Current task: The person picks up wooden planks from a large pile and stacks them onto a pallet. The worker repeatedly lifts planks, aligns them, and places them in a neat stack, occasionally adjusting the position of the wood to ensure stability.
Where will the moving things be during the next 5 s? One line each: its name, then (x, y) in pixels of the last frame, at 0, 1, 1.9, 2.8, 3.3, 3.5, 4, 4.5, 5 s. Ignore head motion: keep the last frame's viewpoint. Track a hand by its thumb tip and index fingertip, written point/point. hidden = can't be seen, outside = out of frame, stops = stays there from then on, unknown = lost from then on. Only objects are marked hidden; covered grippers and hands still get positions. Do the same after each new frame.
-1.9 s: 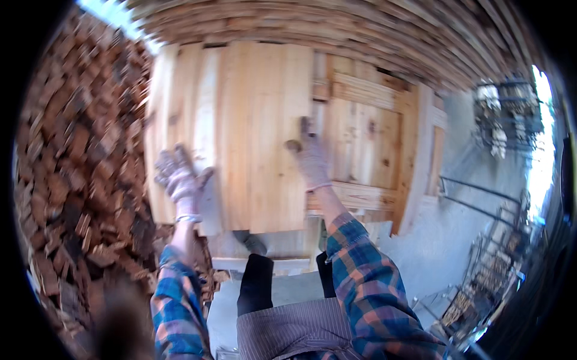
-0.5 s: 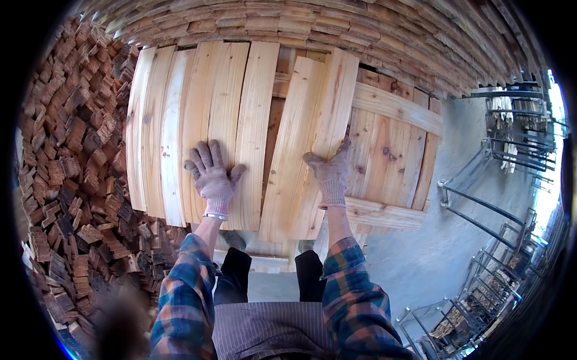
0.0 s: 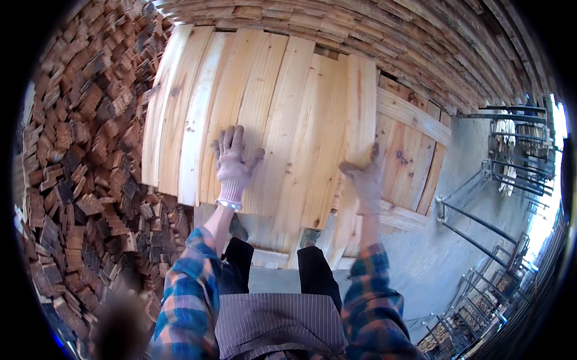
bunch of pale smooth planks: (335, 144) (327, 132) (315, 133) stops
single pale plank: hidden (233, 224) (242, 44) hidden hidden (269, 53) stops
left hand: (265, 156)/(240, 128) (211, 212)/(222, 208) (237, 165)/(211, 142) unknown
right hand: (334, 168)/(364, 146) (329, 171)/(351, 144) (295, 69)/(279, 48) unknown

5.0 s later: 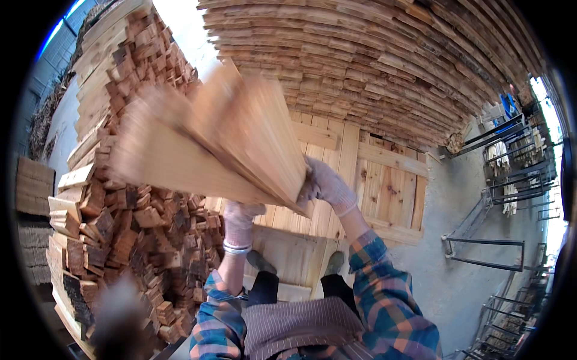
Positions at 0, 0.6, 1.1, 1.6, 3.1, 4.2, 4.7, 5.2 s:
bundle of rough bark-edged planks: (225, 144) (366, 154) (391, 193) (405, 195) (386, 180) (401, 183) (387, 187) (381, 192)
left hand: (252, 199)/(236, 190) (347, 199)/(334, 181) (370, 205)/(360, 208) (355, 199)/(349, 195) (334, 199)/(330, 183) (331, 200)/(325, 182) (345, 199)/(337, 183) (234, 237)/(211, 229)
right hand: (297, 190)/(284, 159) (369, 187)/(362, 184) (393, 207)/(389, 208) (413, 212)/(413, 209) (386, 194)/(400, 188) (416, 208)/(430, 194) (423, 200)/(425, 193) (302, 245)/(295, 223)

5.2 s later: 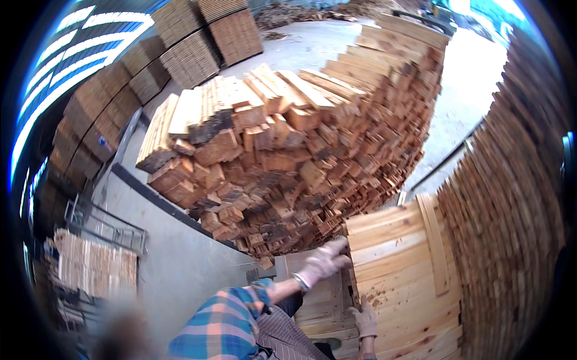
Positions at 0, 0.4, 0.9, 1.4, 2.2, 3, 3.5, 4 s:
single light yellow plank: (183, 112) (183, 112) (176, 116) (177, 109) (203, 187) (366, 258) (349, 239) (349, 239)
left hand: (344, 261)/(338, 239) (200, 168)/(180, 152) (204, 139)/(192, 118) (186, 118)/(165, 110) (224, 253)/(223, 239) (284, 295)/(285, 289) (215, 237)/(206, 227) (140, 159)/(126, 173)
right hand: (346, 313)/(361, 298) (280, 191)/(285, 157) (232, 127)/(241, 109) (236, 128)/(246, 116) (203, 225)/(213, 193) (371, 290)/(376, 273) (306, 246)/(310, 222) (168, 162)/(159, 134)

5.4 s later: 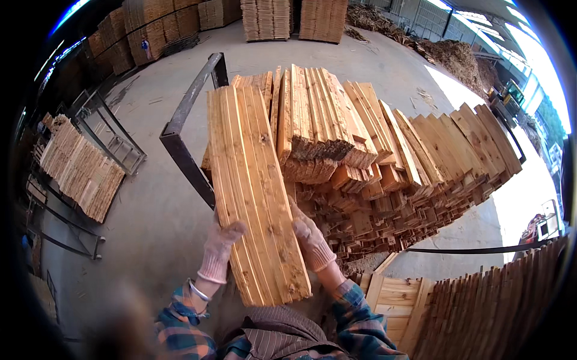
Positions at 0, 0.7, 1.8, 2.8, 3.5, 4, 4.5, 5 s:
bundle of golden knotty planks: (255, 189) (399, 308) (389, 308) (387, 306) (388, 305) (387, 302) (382, 302) (388, 304)
left hand: (231, 227)/(229, 210) (379, 335)/(385, 323) (373, 324)/(392, 320) (371, 327)/(389, 318) (373, 327)/(391, 318) (370, 326)/(388, 314) (366, 326)/(386, 314) (371, 328)/(388, 315)
right hand: (299, 226)/(289, 203) (393, 346)/(415, 335) outside outside outside outside outside outside

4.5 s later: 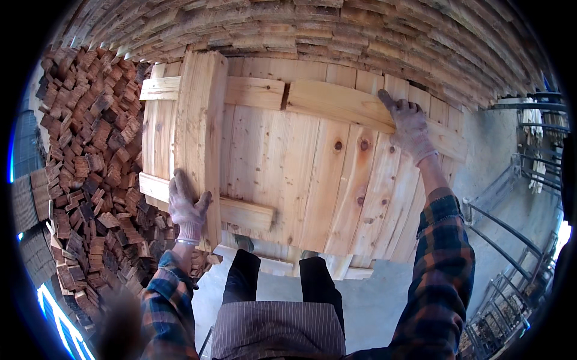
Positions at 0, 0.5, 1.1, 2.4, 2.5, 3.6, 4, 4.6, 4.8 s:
bundle of golden knotty planks: (198, 144) (203, 139) (199, 148) (176, 165) (189, 153) (182, 147) (191, 149) (173, 142) (173, 140)
single tan plank: (379, 112) (406, 116) stops
single tan plank: hidden (358, 233) (354, 229) (341, 234) stops
left hand: (206, 194)/(176, 172) (207, 186)/(177, 167) (209, 185)/(176, 165) (179, 179)/(187, 169) (183, 168)/(183, 168) (173, 152)/(164, 147) (173, 148)/(167, 142) (153, 142)/(150, 139) (154, 142)/(149, 139)
right hand: (397, 130)/(384, 93) (367, 235)/(360, 214) (360, 233)/(348, 219) (200, 180)/(218, 167) (216, 177)/(233, 164) (217, 177)/(248, 145) (262, 174)/(275, 148) (233, 161)/(244, 136) (235, 163)/(249, 137)

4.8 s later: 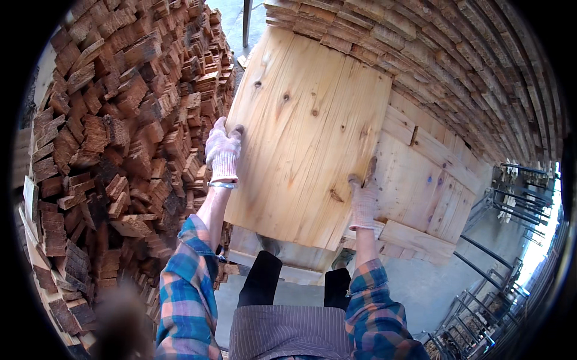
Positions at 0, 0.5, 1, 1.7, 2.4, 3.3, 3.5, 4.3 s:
bundle of dark-ended planks: hidden hidden hidden hidden hidden outside outside (429, 201)
left hand: (235, 127)/(220, 120) (233, 131)/(224, 122) (213, 271)/(180, 242) unknown
right hand: (353, 177)/(374, 157) (356, 176)/(377, 159) (340, 180)/(346, 149) unknown

